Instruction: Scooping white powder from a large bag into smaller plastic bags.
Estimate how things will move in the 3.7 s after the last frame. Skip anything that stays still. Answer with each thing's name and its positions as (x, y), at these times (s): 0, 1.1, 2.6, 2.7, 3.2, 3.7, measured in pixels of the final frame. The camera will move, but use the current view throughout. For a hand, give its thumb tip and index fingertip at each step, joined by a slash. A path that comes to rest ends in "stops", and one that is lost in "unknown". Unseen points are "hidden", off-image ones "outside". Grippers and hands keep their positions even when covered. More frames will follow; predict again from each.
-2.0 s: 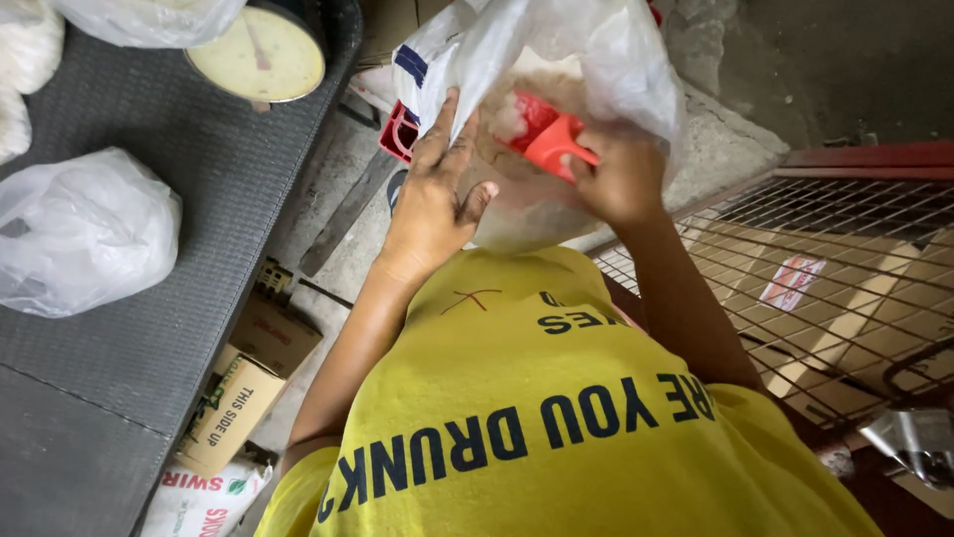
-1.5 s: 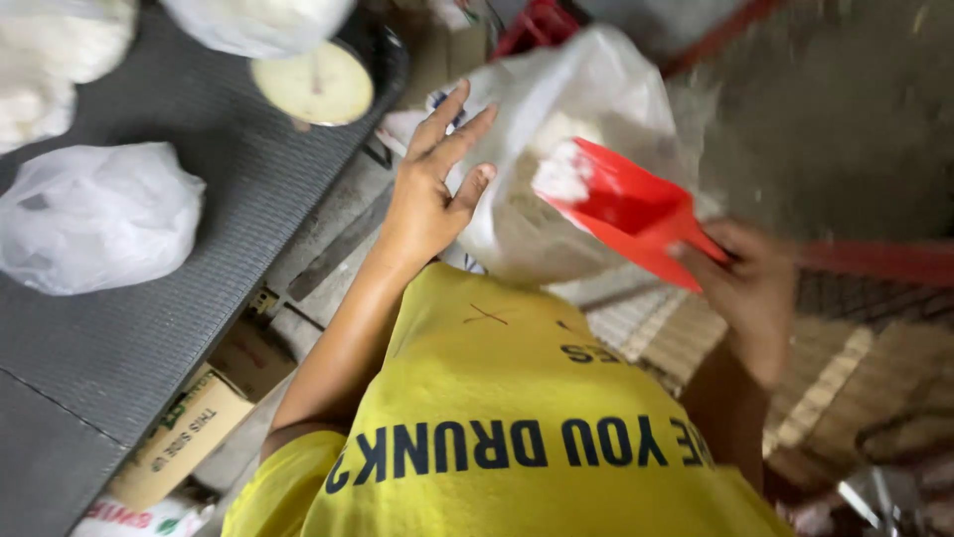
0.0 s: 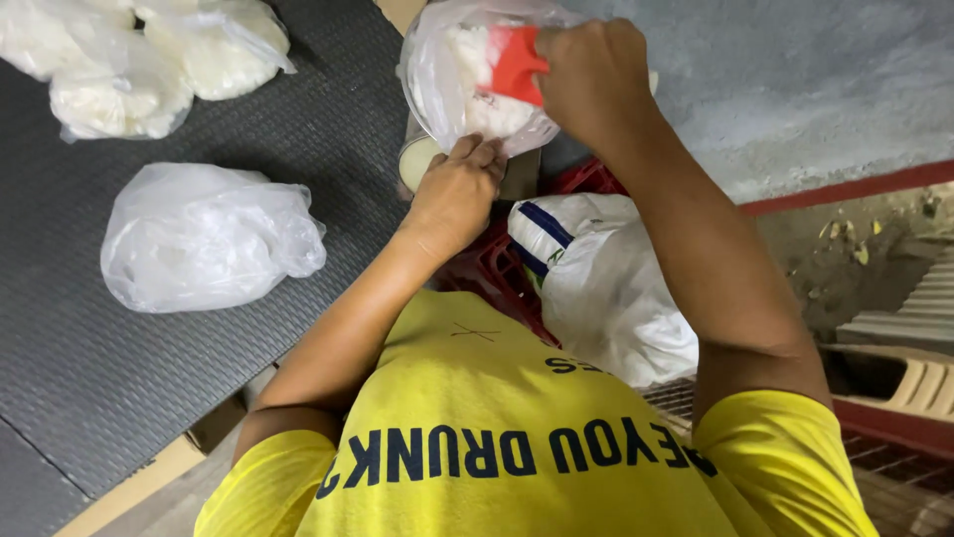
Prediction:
red plastic scoop: (516, 64) hidden (576, 235) (575, 237) (546, 236) (605, 266)
left hand: (481, 190)/(500, 156) (503, 181)/(515, 154) (544, 258)/(577, 216) (543, 258)/(577, 217) (542, 256)/(578, 215) (550, 260)/(582, 222)

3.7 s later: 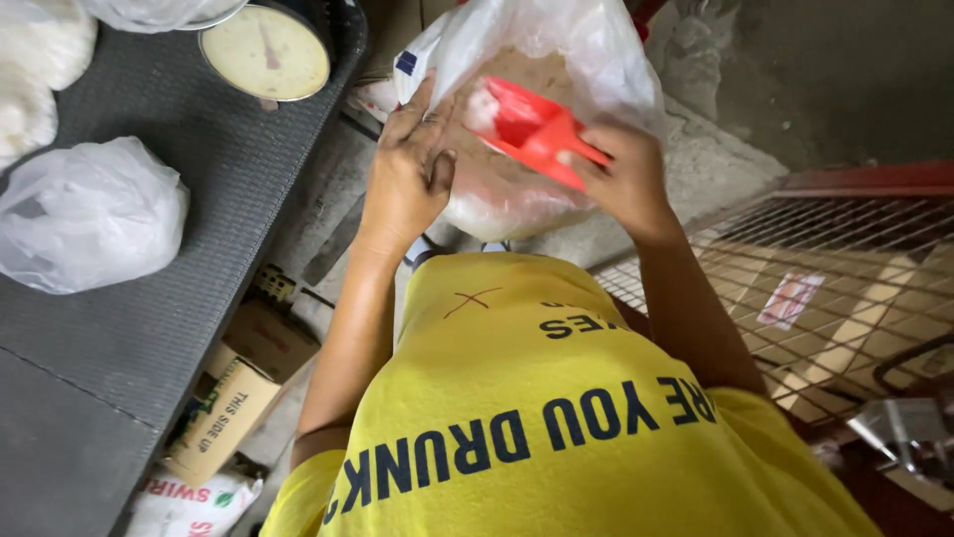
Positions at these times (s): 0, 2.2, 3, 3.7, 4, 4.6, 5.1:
red plastic scoop: (532, 130) (336, 11) (521, 147) (497, 130) (490, 128) (497, 144) (534, 174)
left hand: (442, 162)/(451, 100) (242, 114)/(215, 56) (432, 198)/(424, 132) (432, 200)/(428, 132) (433, 206)/(432, 138) (433, 211)/(430, 140) (405, 191)/(405, 133)
right hand: (563, 158)/(581, 145) outside (547, 163)/(553, 146) (515, 151)/(522, 135) (506, 143)/(512, 124) (521, 166)/(534, 156) (585, 202)/(603, 192)

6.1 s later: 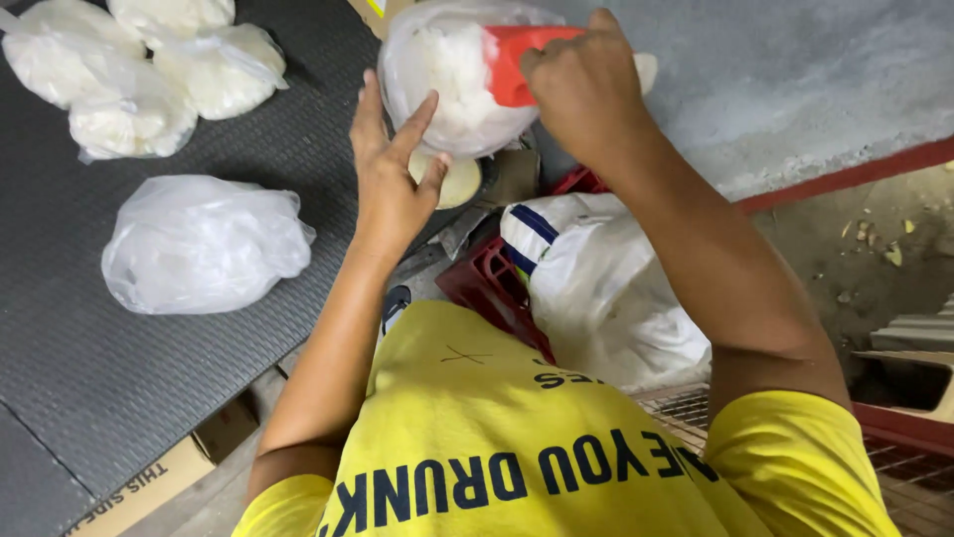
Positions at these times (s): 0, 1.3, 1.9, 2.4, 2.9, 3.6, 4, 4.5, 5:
red plastic scoop: (519, 63) hidden (725, 238) (627, 262) (587, 256) (618, 265) (604, 286) (581, 278) (590, 275)
left hand: (445, 161)/(441, 103) (466, 153)/(434, 87) (561, 249)/(582, 218) (552, 270)/(590, 221) (557, 274)/(596, 225) (555, 277)/(595, 229) (554, 278)/(592, 231) (551, 279)/(593, 235) (548, 272)/(589, 219)

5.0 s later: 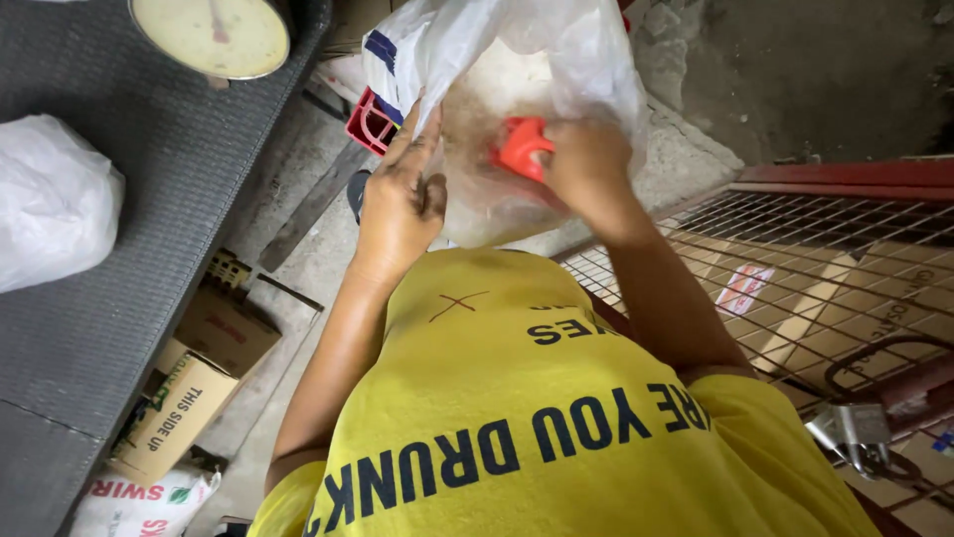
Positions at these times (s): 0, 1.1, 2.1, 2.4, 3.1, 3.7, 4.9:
red plastic scoop: (522, 148) (497, 135) (455, 96) outside outside outside (545, 118)
left hand: (426, 188)/(438, 104) (434, 193)/(440, 117) (296, 125)/(253, 51) (172, 73)/outside (247, 90)/(163, 13) (246, 89)/(159, 3) (475, 178)/(480, 92)
right hand: (539, 157)/(548, 139) (517, 155)/(528, 138) (531, 141)/(555, 97) (333, 8)/outside outside outside (565, 140)/(580, 123)

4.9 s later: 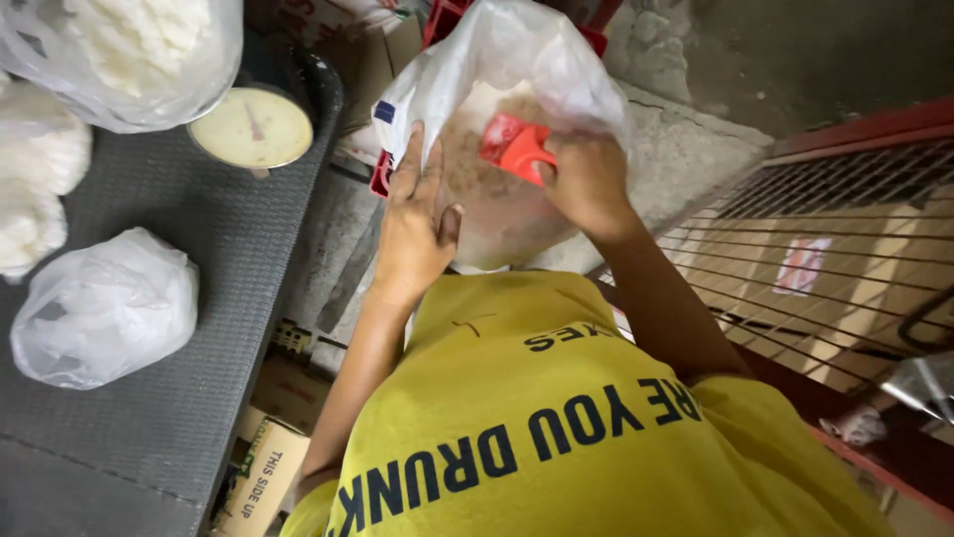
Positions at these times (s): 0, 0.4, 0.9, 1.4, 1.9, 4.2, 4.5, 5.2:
red plastic scoop: (516, 148) (484, 130) (474, 134) (495, 150) (542, 168) (242, 70) (341, 105) (503, 162)
left hand: (451, 212)/(437, 137) (444, 209)/(427, 134) (438, 206)/(427, 137) (436, 203)/(429, 142) (401, 199)/(385, 147) (201, 181)/(97, 135) (206, 178)/(120, 143) (420, 226)/(405, 171)
right hand: (538, 163)/(548, 146) (506, 149)/(512, 134) (488, 151)/(496, 135) (525, 174)/(538, 168) (598, 204)/(615, 196) (274, 45)/(300, 44) unknown

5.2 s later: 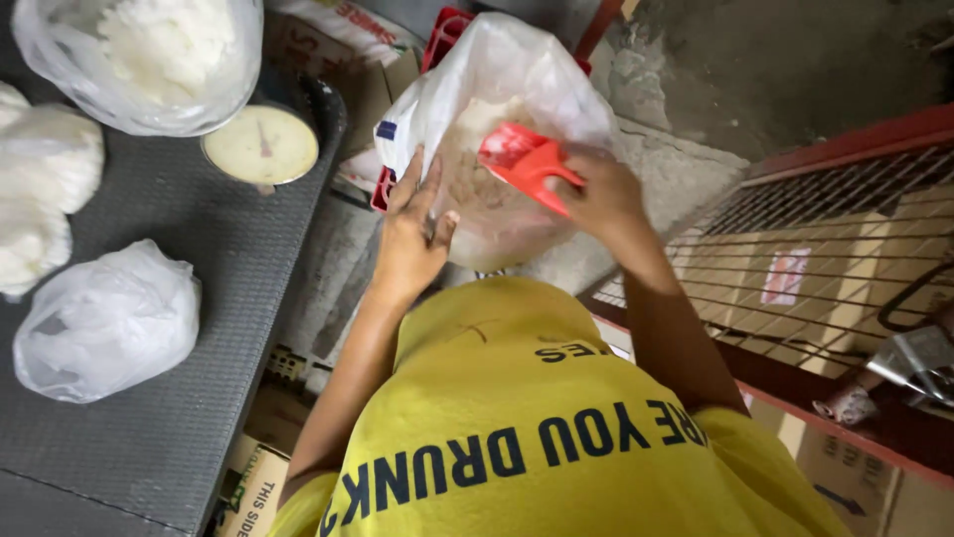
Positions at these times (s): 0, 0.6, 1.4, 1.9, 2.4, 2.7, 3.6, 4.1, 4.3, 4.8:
red plastic scoop: (528, 163) (491, 121) (489, 124) (472, 133) (519, 165) (543, 170) hidden hidden hidden (206, 60)
left hand: (452, 217)/(443, 163) (446, 207)/(429, 155) (445, 202)/(424, 151) (441, 203)/(420, 151) (437, 205)/(422, 151) (424, 207)/(415, 161) (232, 164)/(156, 123) (230, 170)/(165, 131) (227, 162)/(163, 126) (234, 169)/(137, 128)
right hand: (552, 181)/(563, 165) (505, 128)/(518, 122) (492, 139)/(501, 136) (491, 154)/(493, 148) (552, 189)/(564, 188) (589, 197)/(608, 196) unknown

